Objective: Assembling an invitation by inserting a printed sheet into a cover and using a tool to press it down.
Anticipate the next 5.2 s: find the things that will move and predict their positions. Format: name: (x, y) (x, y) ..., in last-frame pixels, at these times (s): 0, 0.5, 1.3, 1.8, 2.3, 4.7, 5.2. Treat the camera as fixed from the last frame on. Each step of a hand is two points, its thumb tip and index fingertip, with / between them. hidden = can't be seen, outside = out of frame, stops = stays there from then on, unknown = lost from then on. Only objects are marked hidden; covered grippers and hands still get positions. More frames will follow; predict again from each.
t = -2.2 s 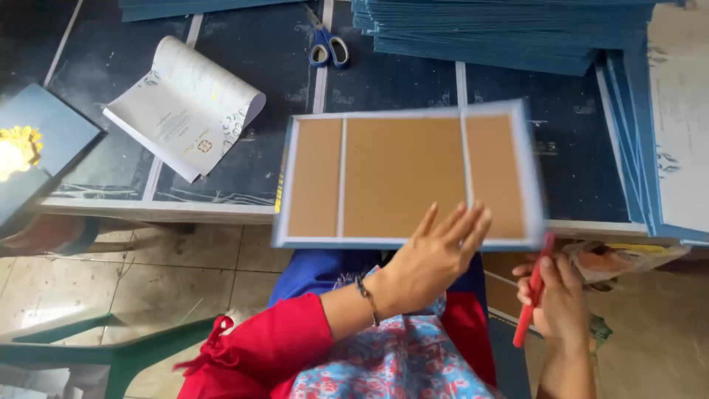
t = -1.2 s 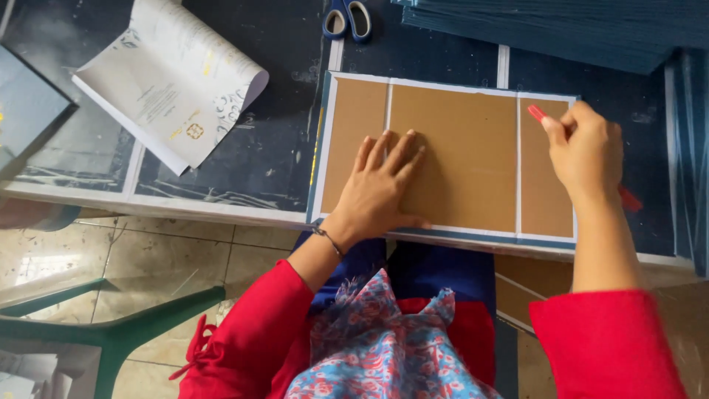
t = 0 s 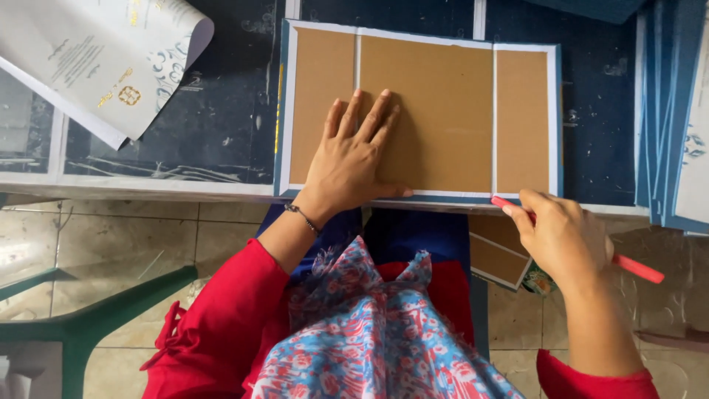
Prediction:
white printed invitation sheet: (105, 55) (105, 55) (105, 55) (105, 55) (80, 18) (413, 106) (406, 103)
red stick-shaped pressing tool: (576, 238) (497, 236) (429, 120) (425, 60) (431, 124) hidden hidden
left hand: (412, 194)/(397, 105) (347, 209)/(347, 134) (352, 205)/(344, 134) (352, 206)/(343, 132) (161, 12)/outside (275, 161)/(267, 159) (273, 160)/(264, 165)
right hand: (509, 209)/(533, 217) (434, 204)/(463, 219) (376, 88)/(397, 104) (373, 33)/(382, 38) (403, 123)/(422, 123) unknown

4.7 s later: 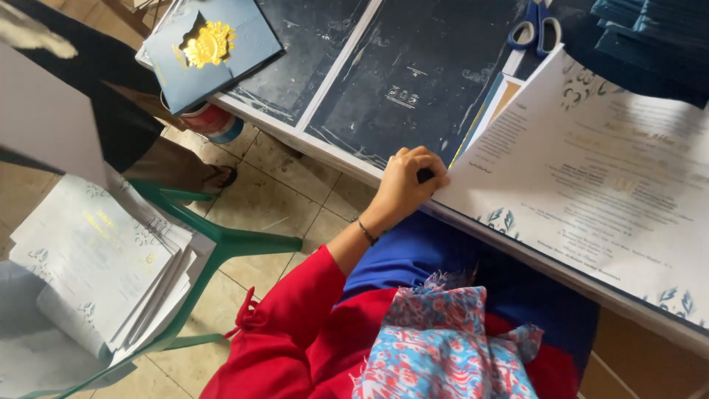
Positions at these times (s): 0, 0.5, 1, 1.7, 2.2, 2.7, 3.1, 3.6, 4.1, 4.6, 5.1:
white printed invitation sheet: (609, 183) (599, 179) (616, 198) (602, 185) (601, 181) (611, 195) (601, 197) (597, 202) (603, 194) stops
red stick-shaped pressing tool: hidden hidden outside outside outside outside outside outside outside outside (632, 343)
left hand: (449, 183)/(443, 178) (446, 181)/(437, 182) (446, 177)/(444, 176) (444, 177)/(436, 175) (451, 178)/(441, 177) (447, 181)/(438, 179) (574, 256)/(592, 214) (657, 235)/(676, 170) (600, 202)/(603, 131) (607, 257)/(634, 178) (643, 225)/(662, 161)

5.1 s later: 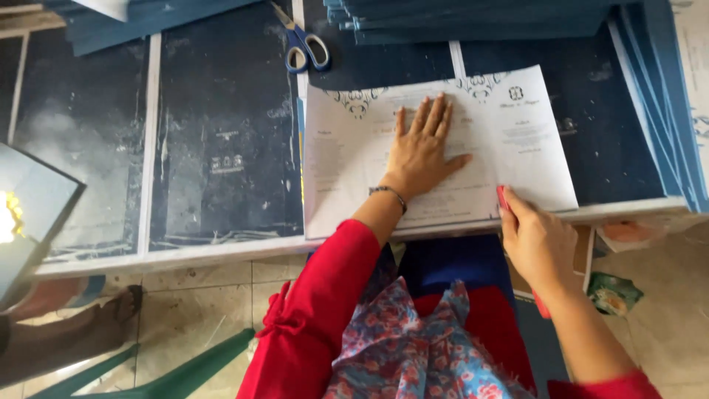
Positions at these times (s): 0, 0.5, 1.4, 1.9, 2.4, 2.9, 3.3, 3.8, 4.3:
white printed invitation sheet: (434, 153) (434, 153) (434, 153) (434, 153) (434, 153) (434, 153) (424, 154) (423, 161) (415, 157)
red stick-shaped pressing tool: (522, 250) (499, 163) (515, 262) (511, 258) (489, 143) (493, 140) (488, 175) (414, 243) (382, 223)
left hand: (472, 158)/(451, 103) (471, 160)/(448, 104) (486, 182)/(495, 138) (443, 194)/(430, 138) (426, 201)/(402, 141) (421, 195)/(399, 142) (312, 194)/(295, 186) (345, 170)/(333, 174) (311, 192)/(301, 197)
right hand: (503, 208)/(503, 187) (484, 127)/(483, 113) (503, 224)/(502, 201) (501, 220)/(502, 199) (478, 109)/(477, 93) (488, 111)/(487, 98) (481, 147)/(480, 127) (397, 213)/(396, 191) (369, 184)/(370, 170)

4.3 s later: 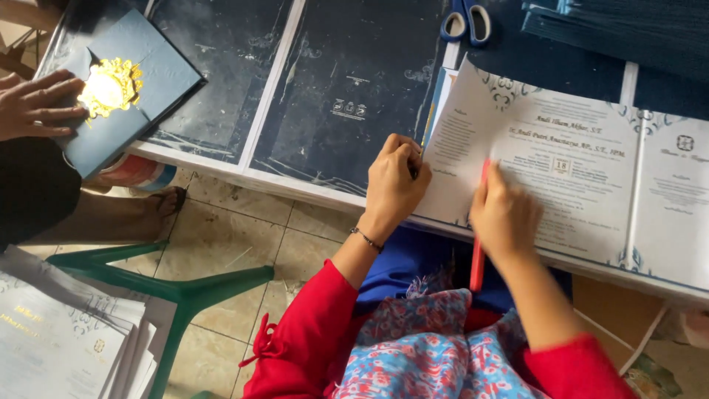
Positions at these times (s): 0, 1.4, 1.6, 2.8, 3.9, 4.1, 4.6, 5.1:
white printed invitation sheet: (565, 174) (564, 176) (568, 175) (539, 165) (567, 173) (568, 173) (564, 173) (555, 175)
red stick-shaped pressing tool: (481, 226) (469, 265) (468, 288) (577, 219) (670, 193) (575, 233) outside outside
left hand: (426, 169)/(414, 171) (423, 168)/(413, 170) (424, 167)/(413, 169) (415, 170)/(409, 173) (426, 170)/(413, 152) (425, 168)/(412, 147) (414, 163)/(412, 141) (371, 155)/(368, 146)
right hand: (485, 182)/(489, 169) (473, 227)/(483, 206) (470, 245)/(478, 221) (561, 144)/(556, 124) (682, 159)/(698, 144) (582, 202)/(590, 177) outside (701, 186)/(696, 174)

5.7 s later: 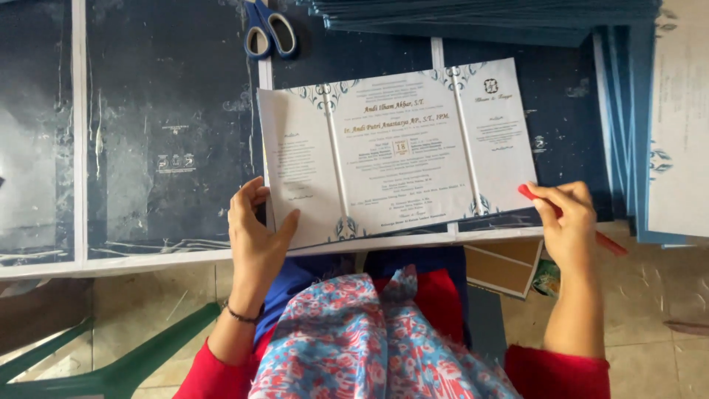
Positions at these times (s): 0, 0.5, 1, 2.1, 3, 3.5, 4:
red stick-shaped pressing tool: (572, 219) (581, 227) (549, 123) (488, 153) (443, 101) (411, 114) (375, 213)
left hand: (293, 215)/(258, 181) (283, 226)/(235, 173) (290, 208)/(243, 169) (269, 201)/(235, 175) (270, 209)/(241, 179) (269, 207)/(244, 176) (272, 206)/(249, 178)
right hand: (540, 198)/(533, 185) (543, 213)/(534, 198) (508, 109)/(501, 101) (446, 150)/(432, 147) (402, 95)/(390, 88) (371, 112)/(365, 107) (344, 226)/(329, 231)

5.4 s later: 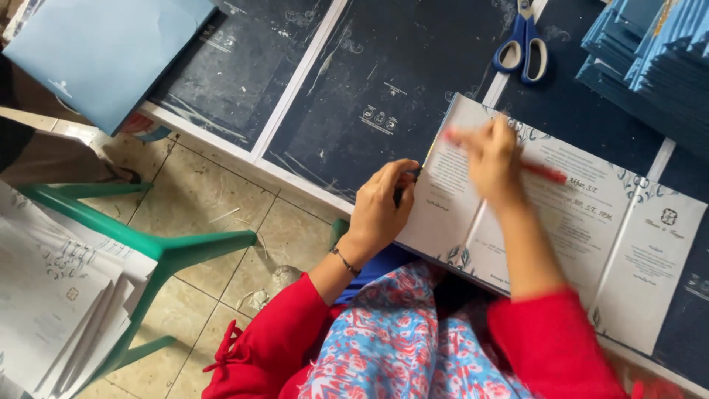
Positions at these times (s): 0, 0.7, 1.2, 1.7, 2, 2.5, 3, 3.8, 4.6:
red stick-shaped pressing tool: (505, 156) (499, 127) (669, 243) (691, 270) (600, 215) (436, 195) (456, 262) (480, 265) outside
left hand: (409, 185)/(416, 165) (429, 200)/(436, 178) (428, 196)/(437, 176) (414, 252)/(429, 182) (421, 248)/(434, 178) (420, 251)/(411, 161) (467, 151)/(470, 98) (469, 143)/(474, 98) (476, 212)/(467, 157)
right hand: (463, 138)/(455, 143) (459, 94)/(456, 94) (695, 217)/(706, 204) outside (618, 188)/(624, 166) (427, 202)/(417, 198) (455, 270)/(458, 239) (475, 276)/(490, 247) (679, 385)/(696, 369)

